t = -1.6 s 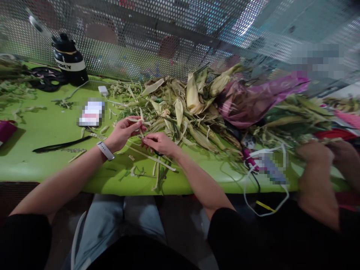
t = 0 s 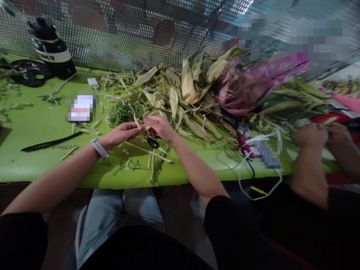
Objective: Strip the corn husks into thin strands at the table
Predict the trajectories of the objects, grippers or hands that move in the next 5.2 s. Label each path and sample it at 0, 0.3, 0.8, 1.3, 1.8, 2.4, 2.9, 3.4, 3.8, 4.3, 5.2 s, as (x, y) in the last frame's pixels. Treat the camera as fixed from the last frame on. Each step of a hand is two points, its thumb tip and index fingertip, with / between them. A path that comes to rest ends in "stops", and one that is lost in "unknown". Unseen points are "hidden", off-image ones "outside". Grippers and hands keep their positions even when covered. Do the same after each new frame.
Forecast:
knotted thin corn husk strand: (141, 127) (140, 129) (134, 116) (136, 117) (136, 119) (138, 125) (142, 137) (142, 136) (138, 128) (137, 118) (134, 119)
left hand: (144, 130)/(144, 135) (145, 130)/(145, 136) (136, 118)/(136, 114) (133, 115)/(133, 115) (139, 119)/(135, 126) (140, 123)/(136, 131) (148, 142)/(138, 146) (149, 143)/(139, 148) (141, 121)/(137, 134) (135, 119)/(144, 118) (138, 122)/(134, 120)
right hand: (143, 116)/(149, 128) (143, 116)/(152, 127) (132, 130)/(139, 135) (145, 114)/(148, 127) (137, 124)/(142, 132) (147, 113)/(150, 131) (140, 121)/(147, 135) (140, 119)/(148, 132) (141, 122)/(147, 131) (153, 109)/(154, 122) (137, 128)/(142, 133)

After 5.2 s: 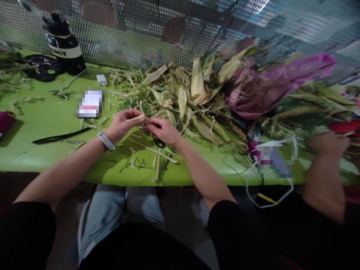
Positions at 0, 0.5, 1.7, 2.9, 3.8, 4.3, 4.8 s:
knotted thin corn husk strand: (142, 118) (141, 118) (144, 114) (144, 115) (146, 117) (143, 119) (148, 125)
left hand: (146, 120)/(142, 118) (143, 117)/(142, 117) (135, 102)/(138, 111) (147, 121)/(146, 122) (146, 116)/(147, 117) (149, 122)/(147, 124) (154, 131)/(152, 129)
right hand: (144, 126)/(149, 132) (146, 121)/(149, 125) (151, 118)/(151, 121) (146, 123)/(145, 126) (144, 121)/(146, 124) (150, 118)/(155, 126) (149, 118)/(157, 128)

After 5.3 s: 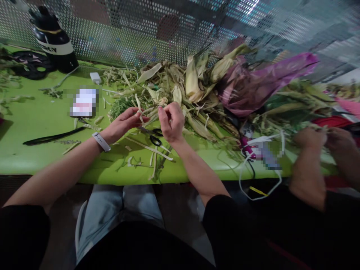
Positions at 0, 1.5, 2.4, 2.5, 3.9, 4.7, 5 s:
knotted thin corn husk strand: (141, 113) (135, 110) (141, 119) (141, 119) (144, 126) (141, 120) (144, 123)
broad pale corn husk leaf: (149, 73) (149, 73) (149, 73) (149, 73) (149, 73) (149, 73) (143, 77)
right hand: (158, 110)/(160, 121) (137, 120)/(138, 130) (140, 129)/(145, 136) (141, 128)/(146, 136) (163, 103)/(163, 105) (155, 76)/(154, 77) (143, 66)/(144, 70)

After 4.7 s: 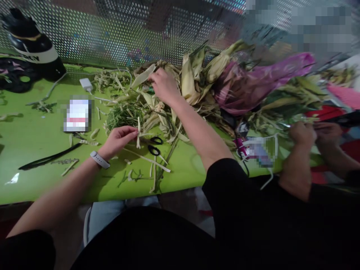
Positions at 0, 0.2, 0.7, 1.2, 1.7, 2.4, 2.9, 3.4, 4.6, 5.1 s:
broad pale corn husk leaf: (143, 76) (137, 81) (148, 69) (139, 121) (141, 130) (140, 130) (148, 133) (325, 199) hidden hidden
long narrow corn husk strip: hidden hidden hidden hidden hidden hidden (129, 130) (117, 122) (121, 120) (118, 117)
small black scissors: (152, 145) (152, 145) (152, 145) (152, 145) (152, 145) (152, 145) (152, 145) (152, 145) (164, 139) (160, 143)
left hand: (139, 134)/(140, 133) (141, 139)/(141, 139) (134, 129)/(132, 127) (140, 134)/(133, 135) (141, 137)/(137, 138) (141, 138)/(138, 141) (128, 130)/(128, 131) (118, 120)/(118, 123) (125, 121)/(121, 115) (118, 117)/(122, 117)
right hand: (150, 83)/(148, 83) (136, 71)/(138, 74) (153, 73)/(153, 74) (140, 128)/(142, 129) (140, 135)/(142, 134) (141, 135)/(142, 138) (145, 148)/(142, 150) (254, 146)/(211, 144) (170, 142)/(167, 138) (154, 150)/(156, 146)

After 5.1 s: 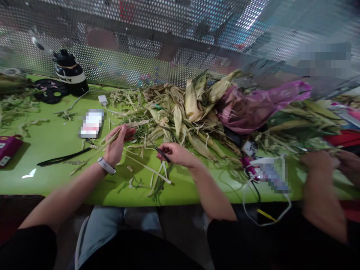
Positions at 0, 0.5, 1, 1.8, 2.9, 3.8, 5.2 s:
long narrow corn husk strip: (127, 127) (135, 136) (132, 137) (141, 144) (141, 133) stops
small black scissors: (162, 153) (158, 151) (160, 147) (158, 142) (156, 138) stops
left hand: (127, 126)/(130, 127) (136, 135)/(140, 138) (137, 135)/(140, 139) (145, 145)/(145, 146) (147, 145)/(148, 152) (150, 150)/(149, 150) (150, 150)/(149, 151)
right hand: (156, 158)/(159, 156) (148, 153)/(154, 152) (153, 148)/(158, 148) (163, 142)/(163, 138) (151, 151)/(150, 151) stops

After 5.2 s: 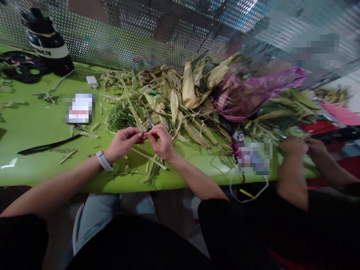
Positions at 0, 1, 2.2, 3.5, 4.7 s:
left hand: (146, 135)/(145, 137) (147, 143)/(143, 138) (146, 140)/(142, 137) (145, 138)/(142, 138) (147, 140)/(143, 136)
right hand: (147, 136)/(149, 137) (148, 137)/(152, 141) (146, 137)/(151, 144) (149, 138)/(148, 138) (148, 137)/(149, 140)

